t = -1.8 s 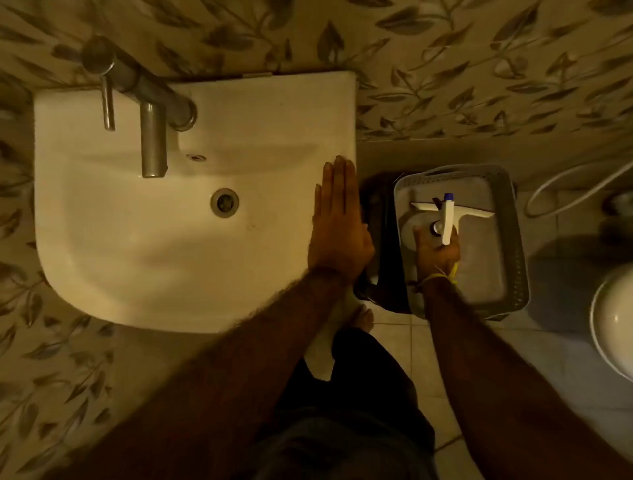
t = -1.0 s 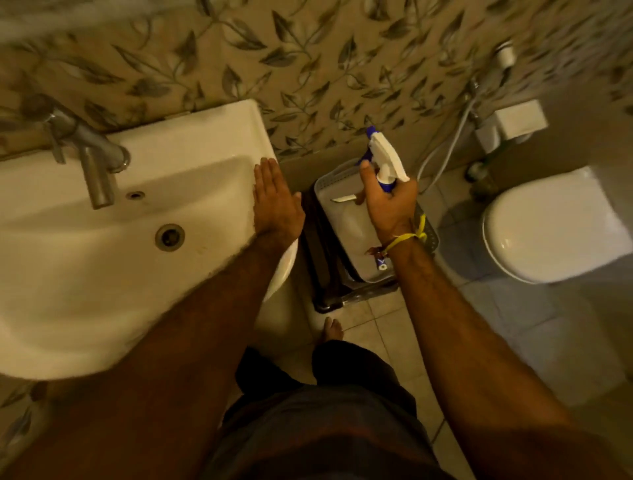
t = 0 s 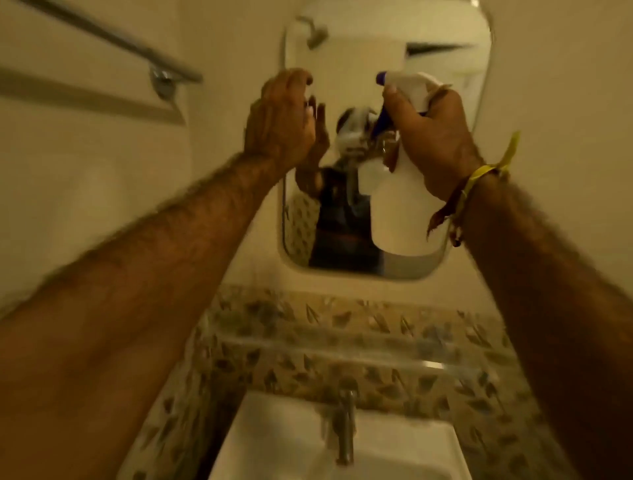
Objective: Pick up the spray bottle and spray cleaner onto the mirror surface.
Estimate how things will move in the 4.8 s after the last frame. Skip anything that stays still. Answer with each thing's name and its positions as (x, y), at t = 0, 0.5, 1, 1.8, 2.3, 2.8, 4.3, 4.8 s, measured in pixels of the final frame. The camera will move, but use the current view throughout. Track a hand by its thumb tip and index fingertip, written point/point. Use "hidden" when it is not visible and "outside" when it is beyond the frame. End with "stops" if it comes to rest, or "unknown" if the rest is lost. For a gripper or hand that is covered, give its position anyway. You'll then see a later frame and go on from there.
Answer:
white spray bottle with blue nozzle: (408, 173) (410, 54) (405, 128) (364, 281) (381, 236) (428, 99) (383, 282) (383, 229)
left hand: (309, 105)/(308, 76) (299, 95)/(272, 71) (297, 133)/(274, 103) (289, 230)/(276, 203) (292, 159)/(271, 125) (328, 159)/(304, 78) (308, 159)/(278, 123) (307, 160)/(278, 122)
right hand: (390, 86)/(391, 91) outside (360, 51)/(384, 47) (320, 235)/(335, 230) (331, 196)/(348, 178) (385, 15)/(407, 11) (350, 234)/(360, 236) (356, 183)/(367, 173)

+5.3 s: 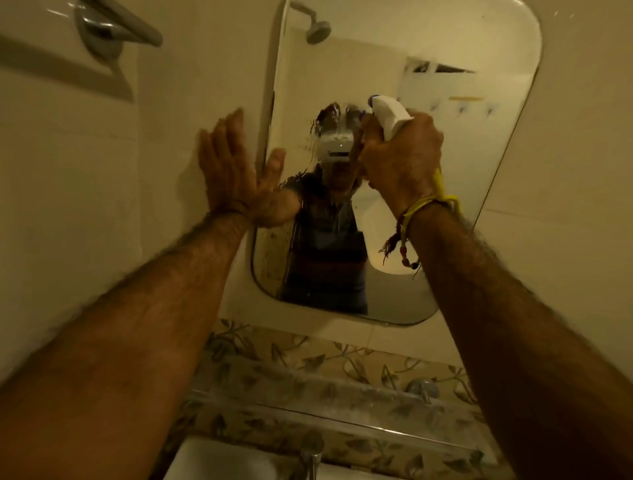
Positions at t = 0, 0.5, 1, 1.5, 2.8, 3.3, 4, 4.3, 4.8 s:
white spray bottle with blue nozzle: (394, 193) (440, 155) (482, 159) (452, 190) (429, 246) (417, 263) (376, 302) (407, 319) (456, 386)
left hand: (276, 144)/(236, 111) (304, 109)/(264, 46) (328, 111)/(283, 38) (336, 146)/(289, 41) (321, 166)/(283, 92) (319, 171)/(282, 93) (313, 228)/(280, 148) (305, 241)/(278, 153) (298, 271)/(274, 185)
right hand: (363, 107)/(380, 114) (440, 49)/(448, 59) (501, 55)/(503, 66) (443, 93)/(452, 105) (413, 166)/(427, 173) (411, 188)/(419, 198) (354, 233)/(373, 220) (395, 247)/(405, 255) (447, 304)/(455, 314)

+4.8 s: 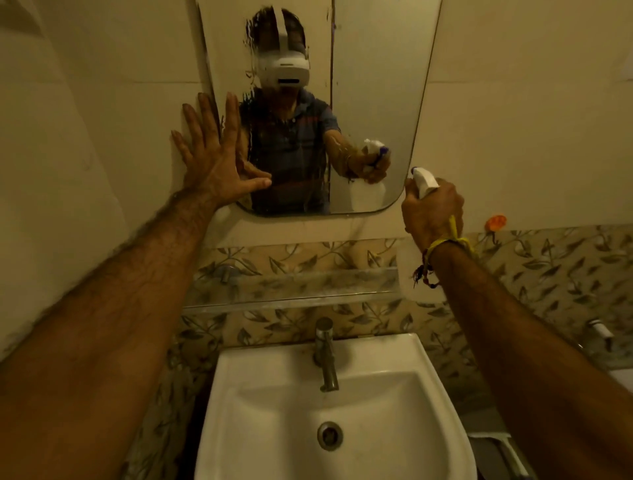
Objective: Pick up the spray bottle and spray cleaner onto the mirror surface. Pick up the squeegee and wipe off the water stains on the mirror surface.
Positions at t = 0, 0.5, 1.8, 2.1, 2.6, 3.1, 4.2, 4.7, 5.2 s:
white spray bottle with blue nozzle: (423, 240) (346, 267) (408, 290) (464, 379) outside (527, 467) (489, 441) stops
white squeegee with blue grip: hidden hidden hidden hidden (513, 452) (513, 452) hidden hidden (581, 425)
left hand: (274, 183)/(227, 102) (259, 191)/(222, 113) (314, 218)/(285, 168) (405, 347)/(398, 305) (477, 433)/(446, 396) (468, 449)/(448, 400) unknown
right hand: (407, 176)/(415, 185) (312, 210)/(323, 216) (396, 226)/(400, 229) (454, 318)/(456, 323) (560, 429)/(560, 429) (511, 421)/(516, 422) unknown

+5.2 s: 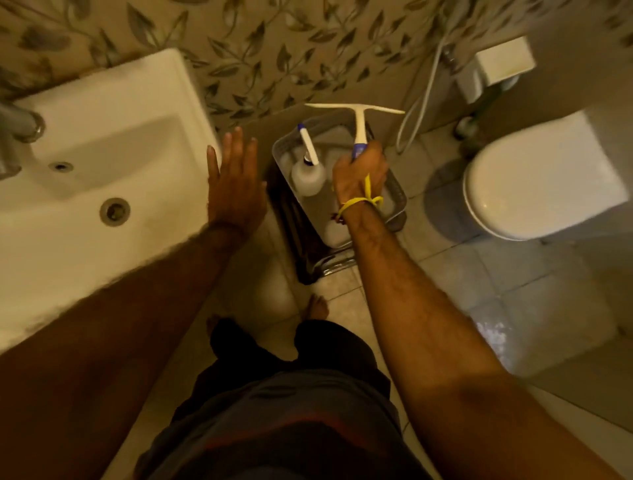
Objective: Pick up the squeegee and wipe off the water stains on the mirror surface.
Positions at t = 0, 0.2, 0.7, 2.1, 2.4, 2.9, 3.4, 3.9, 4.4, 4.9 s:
white squeegee with blue grip: (360, 135) (331, 100) hidden hidden hidden hidden hidden hidden hidden hidden
left hand: (260, 181)/(247, 136) (248, 152)/(229, 94) unknown
right hand: (351, 154)/(364, 151) (313, 110)/(332, 118) unknown

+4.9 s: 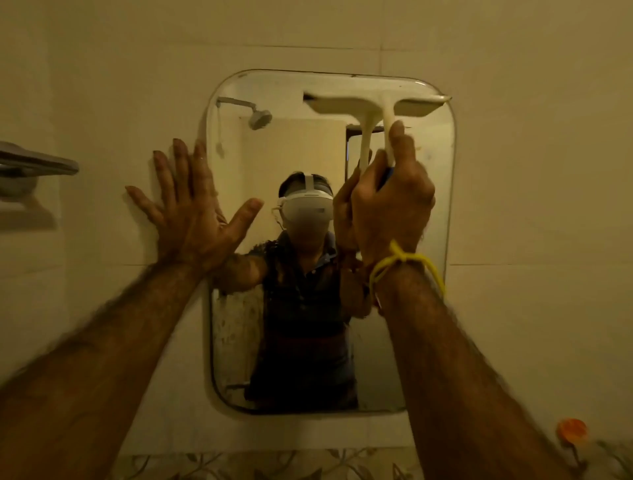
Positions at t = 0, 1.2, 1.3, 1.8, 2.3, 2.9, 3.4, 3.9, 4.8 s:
white squeegee with blue grip: (390, 139) (430, 201) (426, 204) (371, 175) (299, 202) (259, 182) (253, 220) (288, 189) (344, 246)
left hand: (256, 199)/(197, 145) (259, 208)/(203, 151) (260, 210)/(204, 152) (247, 208)/(198, 155) (217, 211)/(193, 166) (188, 220)/(158, 177) (181, 222)/(158, 181) (195, 244)/(176, 201) (239, 249)/(195, 203)
right hand: (381, 156)/(401, 124) (420, 219)/(439, 195) (413, 220)/(433, 195) (357, 195)/(380, 165) (289, 233)/(307, 199) (257, 211)/(271, 176) (252, 249)/(263, 216) (285, 219)/(301, 181) (336, 282)/(356, 249)

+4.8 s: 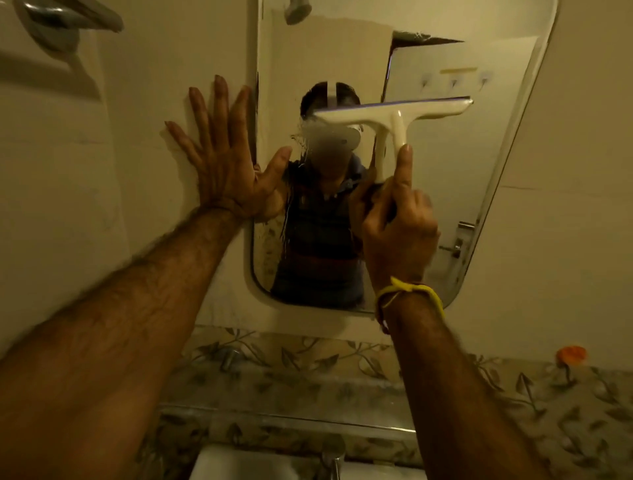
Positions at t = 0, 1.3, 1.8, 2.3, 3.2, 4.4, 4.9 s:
white squeegee with blue grip: (400, 147) (508, 157) (439, 200) (408, 144) (298, 150) (330, 216) (387, 182)
left hand: (282, 147)/(240, 89) (301, 141)/(235, 93) (298, 139)/(236, 91) (278, 137)/(239, 94) (226, 145)/(213, 102) (257, 156)/(226, 118) (293, 189)/(231, 127)
right hand: (384, 185)/(412, 152) (486, 184)/(527, 151) (421, 231)/(456, 199) (389, 181)/(422, 143) (296, 189)/(305, 147) (330, 248)/(336, 216) (377, 218)/(398, 185)

